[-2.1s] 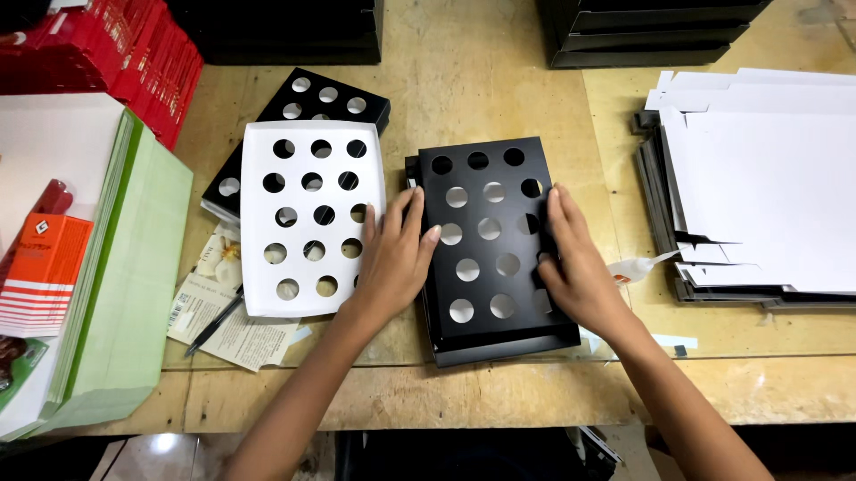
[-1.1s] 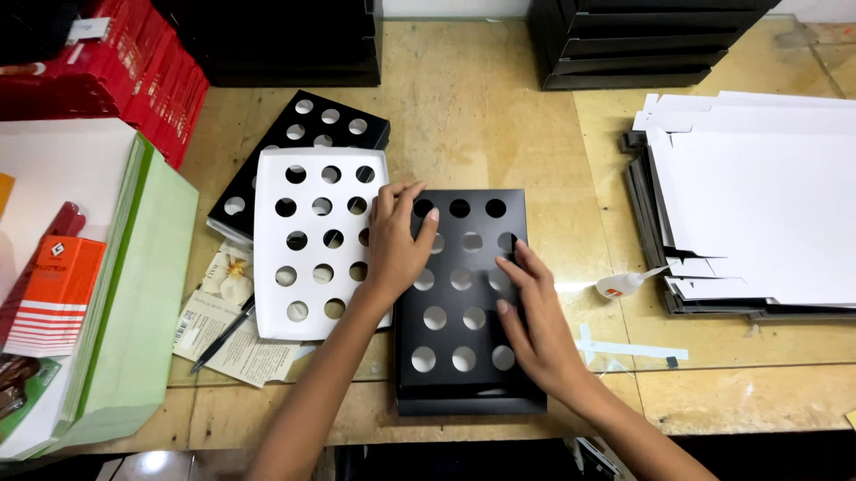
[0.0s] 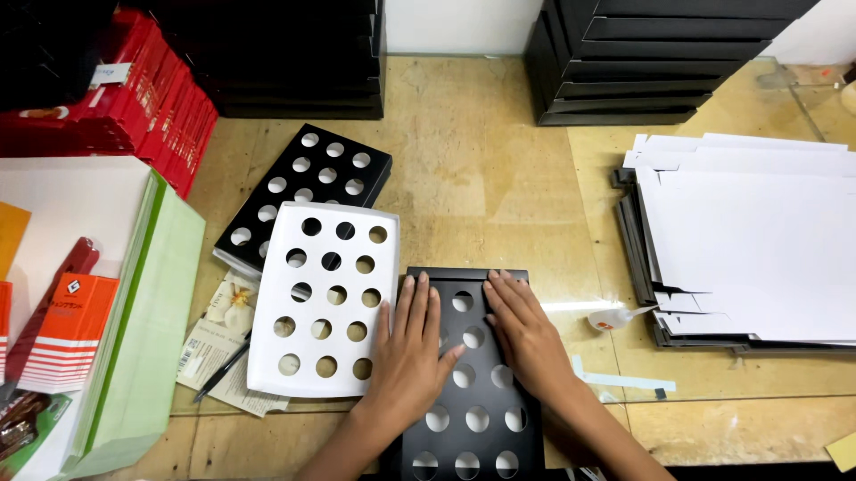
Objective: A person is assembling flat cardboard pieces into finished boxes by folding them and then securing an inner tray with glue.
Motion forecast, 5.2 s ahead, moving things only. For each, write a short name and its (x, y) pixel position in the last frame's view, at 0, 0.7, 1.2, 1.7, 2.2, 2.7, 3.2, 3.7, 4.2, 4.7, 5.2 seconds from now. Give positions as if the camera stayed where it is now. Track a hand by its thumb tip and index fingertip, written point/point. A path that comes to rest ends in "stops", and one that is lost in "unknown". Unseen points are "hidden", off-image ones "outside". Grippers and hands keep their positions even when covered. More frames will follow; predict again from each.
black perforated cardboard insert: (464, 377) (470, 326) (472, 320) (474, 322) (479, 320) (481, 318) (503, 307) (500, 307) (497, 309) (496, 307) (487, 300)
black cardboard box tray: (467, 378) (471, 332) (474, 322) (475, 321) (482, 321) (483, 319) (503, 314) (503, 313) (498, 312) (499, 309) (489, 302)
left hand: (461, 342)/(435, 290) (447, 435)/(423, 388) (426, 428)/(399, 399) (418, 424)/(410, 411) (419, 429)/(413, 411) (422, 356)/(422, 325) (454, 272)/(442, 239) (457, 245)/(457, 219) (489, 270)/(487, 237) (485, 269)/(482, 238) (478, 369)/(480, 305)
right hand: (488, 318)/(483, 285) (480, 378)/(469, 351) (429, 420)/(414, 398) (428, 424)/(416, 402) (425, 421)/(419, 408) (431, 427)/(426, 412) (520, 280)/(537, 241) (518, 277)/(533, 242) (511, 273)/(512, 242) (504, 291)/(505, 260) (501, 407)/(509, 399)

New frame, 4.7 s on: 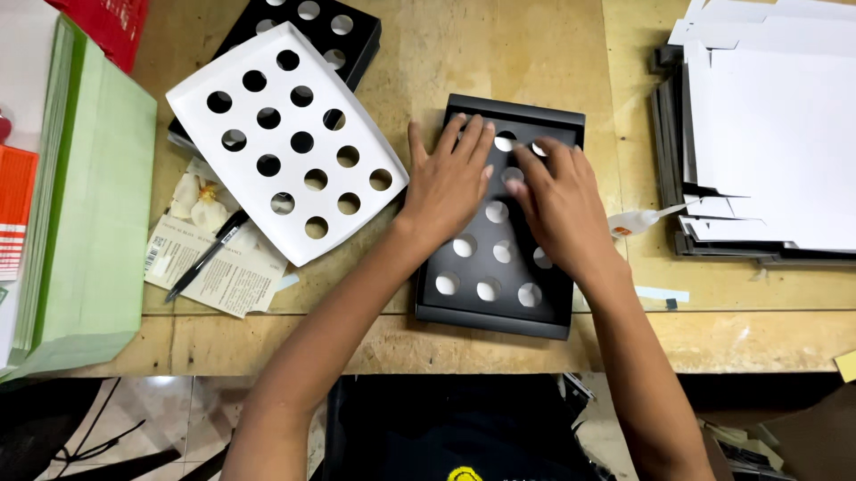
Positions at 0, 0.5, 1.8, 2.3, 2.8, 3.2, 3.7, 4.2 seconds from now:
black perforated cardboard insert: (499, 215) (489, 204) (623, 97) (820, 131) stops
black cardboard box tray: (502, 218) (492, 207) (619, 116) (814, 134) stops
black cardboard box tray: hidden hidden hidden hidden hidden hidden (495, 248) (481, 239)
left hand: (489, 166)/(488, 128) (476, 275)/(483, 206) (399, 249)/(407, 211) (457, 288)/(465, 267) (460, 286)/(467, 266) (443, 287)/(452, 270) (388, 311)/(392, 285) (429, 281)/(426, 238)
right hand: (511, 191)/(515, 154) (499, 314)/(509, 306) (691, 318)/(740, 273) outside unknown

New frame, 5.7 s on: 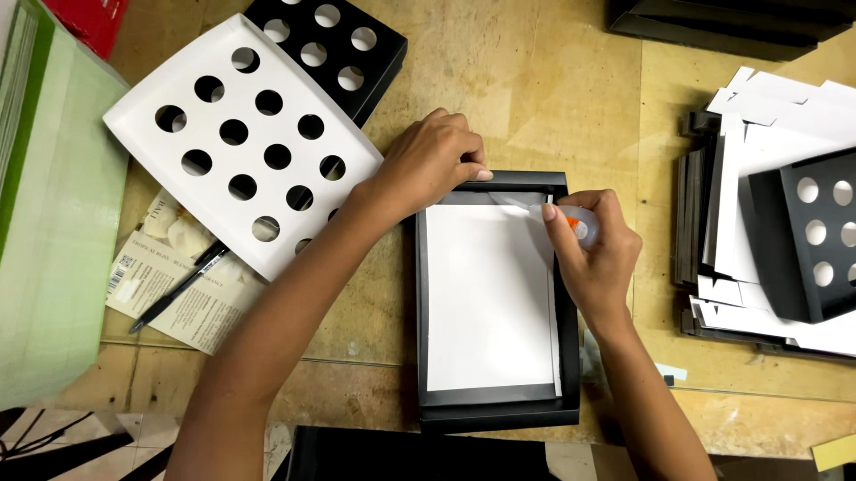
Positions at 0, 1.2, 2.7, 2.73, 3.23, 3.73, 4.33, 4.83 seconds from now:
black perforated insert with white underside: (251, 150) (251, 150) (251, 150) (251, 150) (255, 149) (263, 217) (530, 213) (499, 258)
black cardboard box tray: (492, 299) (498, 270) (496, 261) (497, 261) (505, 286) (505, 286) (505, 286) (506, 276)
small glue bottle: (572, 224) (666, 348) (581, 347) (586, 347) (648, 332) (648, 321) stops
left hand: (481, 173)/(472, 173) (462, 154)/(464, 141) (482, 154)/(482, 150) (482, 154)/(482, 151) (380, 249)/(339, 171) (237, 340)/(234, 270) (494, 118)/(451, 35) (469, 160)/(467, 138)
right hand: (550, 205)/(566, 208) (656, 337)/(657, 336) (549, 350)/(560, 349) (553, 349)/(565, 348) (634, 342)/(649, 314) (757, 394)/(824, 355) (583, 223)/(632, 150) (549, 272)/(588, 220)

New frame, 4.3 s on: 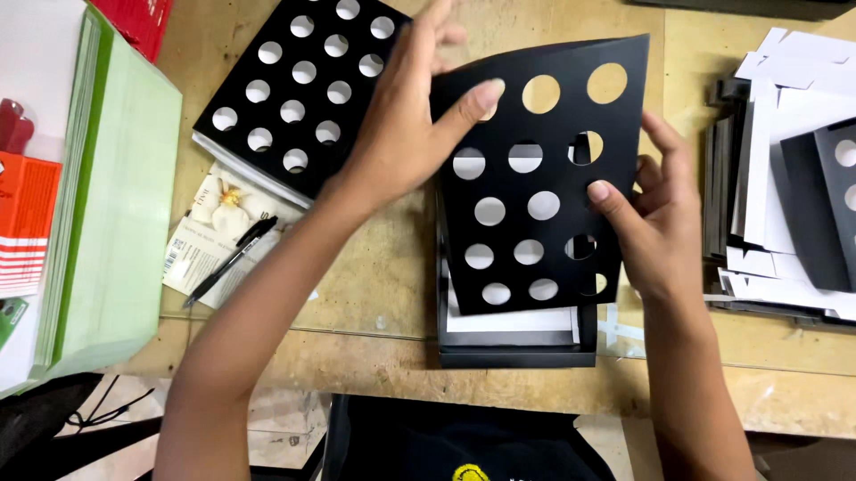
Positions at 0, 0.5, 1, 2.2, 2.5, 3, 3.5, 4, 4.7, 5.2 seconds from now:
black perforated insert with white underside: (538, 180) (512, 229) (501, 271) (503, 283) (503, 282) (510, 253) (509, 227) (525, 230) (526, 216) (539, 177)
black cardboard box tray: (516, 261) (514, 241) (502, 272) (506, 284) (504, 283) (512, 253) (509, 228) (527, 234) (528, 212) (540, 169)
left hand: (496, 86)/(454, 12) (479, 134)/(477, 114) (480, 168)/(481, 154) (497, 233)/(479, 174) (503, 259)/(501, 191) (507, 219)/(504, 161) (493, 324)/(517, 245) (487, 302)/(473, 213) (431, 300)/(390, 235) (471, 311)/(409, 217)
right hand: (591, 188)/(639, 114) (562, 241)/(599, 189) (526, 199)/(545, 159) (530, 231)/(552, 183) (532, 235)/(539, 190) (512, 203)/(524, 158) (512, 326)/(517, 290) (547, 326)/(561, 298) (594, 287)/(634, 225) (547, 298)/(645, 212)

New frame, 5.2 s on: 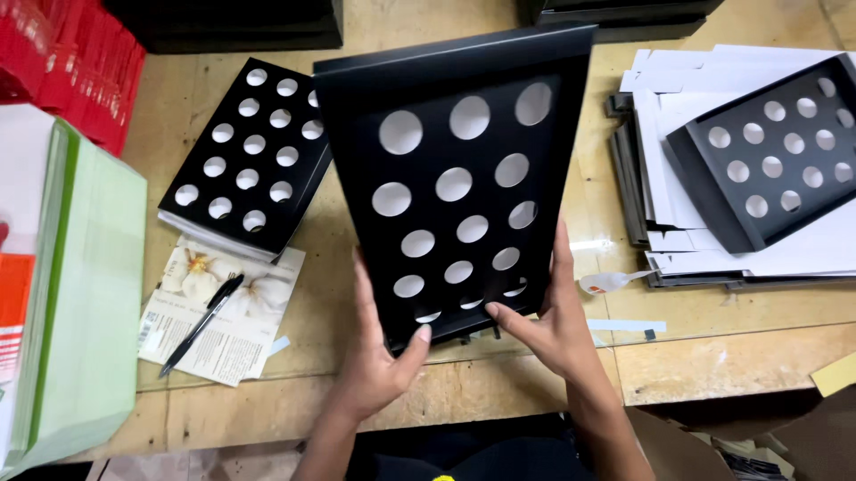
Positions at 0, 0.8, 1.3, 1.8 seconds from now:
black perforated insert with white underside: (461, 203) (807, 167) stops
black cardboard box tray: (460, 196) (802, 169) stops
left hand: (425, 329)/(355, 255) (353, 266)/(343, 218) (436, 328)/(432, 277) (444, 331)/(435, 281)
right hand: (491, 306)/(555, 217) (831, 247)/outside unknown

